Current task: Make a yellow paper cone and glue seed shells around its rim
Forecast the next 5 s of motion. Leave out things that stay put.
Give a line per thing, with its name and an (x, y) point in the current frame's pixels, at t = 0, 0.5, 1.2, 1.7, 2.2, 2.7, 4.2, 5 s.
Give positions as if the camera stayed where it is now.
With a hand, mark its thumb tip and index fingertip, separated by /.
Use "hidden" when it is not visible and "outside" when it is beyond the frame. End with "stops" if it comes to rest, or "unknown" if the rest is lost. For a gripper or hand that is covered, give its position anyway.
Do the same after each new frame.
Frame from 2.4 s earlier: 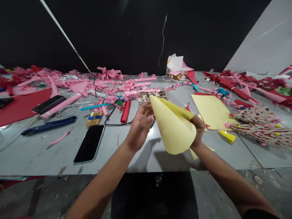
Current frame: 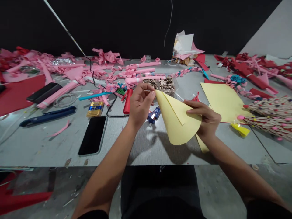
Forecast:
yellow paper cone: (178, 118) (180, 120) (180, 109) (179, 111) (178, 111) (183, 109) (189, 111) (178, 108)
left hand: (157, 91)/(154, 92) (160, 94)/(151, 95) (168, 121)/(172, 93) (172, 122)/(171, 95) (170, 121)/(173, 104) (177, 129)/(173, 113) (179, 118)/(175, 105) (165, 117)/(173, 106)
right hand: (183, 114)/(187, 112) (187, 114)/(194, 105) (185, 108)/(191, 91) (187, 112)/(188, 94) (186, 114)/(186, 99) (183, 117)/(183, 103) (186, 117)/(186, 113) (179, 121)/(175, 106)

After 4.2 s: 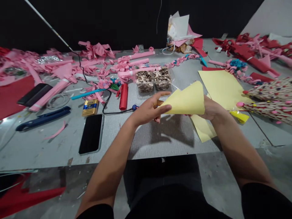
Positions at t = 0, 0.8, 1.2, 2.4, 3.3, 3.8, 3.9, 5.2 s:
yellow paper cone: (186, 101) (175, 100) (173, 100) (176, 105) (176, 103) (174, 101) (175, 101) (180, 103)
left hand: (176, 109)/(172, 96) (162, 110)/(169, 98) (159, 107)/(161, 104) (161, 110)/(162, 108) (161, 110)/(161, 108) (161, 109)/(162, 105) (161, 109)/(163, 105) (154, 88)/(156, 85)
right hand: (183, 108)/(183, 104) (176, 112)/(172, 97) (175, 109)/(174, 95) (179, 106)/(179, 104) (179, 106)/(179, 101) (179, 109)/(177, 100) (179, 109)/(177, 100) (182, 101)/(176, 93)

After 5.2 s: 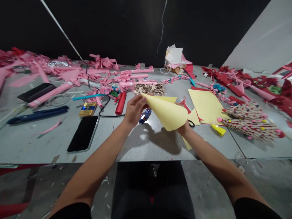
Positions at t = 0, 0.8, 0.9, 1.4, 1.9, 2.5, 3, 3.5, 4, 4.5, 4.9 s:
yellow paper cone: (168, 111) (168, 114) (168, 114) (166, 114) (162, 117) (166, 106) (168, 105) (167, 101) stops
left hand: (147, 97)/(150, 95) (159, 116)/(163, 114) (160, 119)/(162, 115) (145, 98)/(146, 99) (147, 95)/(147, 96) (149, 99)/(146, 95) (149, 99)/(146, 95) (149, 99)/(145, 95) (151, 102)/(147, 97) (151, 102)/(147, 97) (150, 99)/(147, 95)
right hand: (170, 111)/(166, 104) (173, 109)/(170, 107) (173, 109)/(170, 106) (173, 111)/(170, 108) (171, 115)/(167, 113) (176, 107)/(170, 108) (177, 106)/(176, 103) (176, 103)/(175, 104) (174, 103)/(174, 105) (175, 102)/(174, 106) (175, 102)/(175, 107)

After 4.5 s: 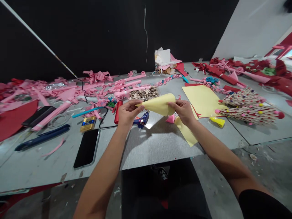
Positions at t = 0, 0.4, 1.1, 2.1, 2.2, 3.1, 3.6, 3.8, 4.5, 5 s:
yellow paper cone: (161, 105) (161, 104) (161, 104) (159, 103) (159, 103) (158, 105) (157, 105) (157, 105) (156, 110) (155, 110)
left hand: (145, 108)/(141, 103) (143, 105)/(141, 102) stops
right hand: (167, 103)/(168, 107) (167, 103)/(169, 108) (167, 103)/(170, 109) (165, 105)/(168, 111) (165, 106)/(166, 109) (163, 108)/(176, 115) (161, 110)/(176, 115) (160, 113)/(169, 116) (160, 112)/(160, 117) (160, 112)/(166, 119)

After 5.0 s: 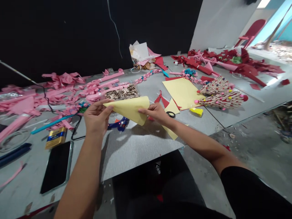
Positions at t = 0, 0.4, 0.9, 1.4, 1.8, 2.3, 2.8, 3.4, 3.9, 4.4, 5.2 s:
yellow paper cone: (131, 109) (132, 108) (134, 107) (134, 108) (134, 109) (137, 113) (145, 98) (146, 96) (148, 95) (144, 101) (142, 105)
blue hot glue gun: (120, 124) (120, 124) (120, 124) (120, 124) (120, 124) (120, 124) (121, 123) (115, 121) (92, 98) (93, 102) (94, 102)
left hand: (115, 106)/(108, 100) (115, 105)/(110, 102) (115, 105)/(111, 102) (116, 105)/(111, 102) (115, 106)/(112, 102) (108, 103)/(110, 100) (108, 129)/(117, 117) (108, 129)/(114, 120) (98, 114)/(104, 101) (101, 118)/(109, 108) (102, 117)/(104, 111)
right hand: (136, 111)/(146, 117) (137, 111)/(146, 116) (137, 111)/(141, 112) (138, 112)/(142, 113) (138, 114)/(140, 113) (140, 111)/(143, 111) (150, 97)/(149, 96) (151, 96)/(149, 95) (151, 94)/(153, 93) (147, 101)/(149, 100) (144, 104)/(147, 102)

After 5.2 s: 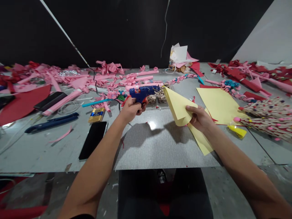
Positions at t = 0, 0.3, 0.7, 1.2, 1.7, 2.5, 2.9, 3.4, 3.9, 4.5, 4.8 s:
blue hot glue gun: (143, 93) (143, 93) (144, 93) (146, 95) (147, 94) (150, 97) (152, 99) (150, 96) (156, 101) (155, 99) (160, 105)
left hand: (142, 109)/(144, 104) (142, 109)/(145, 104) (143, 109)/(145, 106) (144, 110)/(144, 106) (144, 110)/(145, 107) (146, 113)/(146, 110) (146, 113)/(149, 110) (146, 111)/(148, 107) (150, 115)/(150, 112) (151, 113)/(152, 110) (153, 117)/(155, 114)

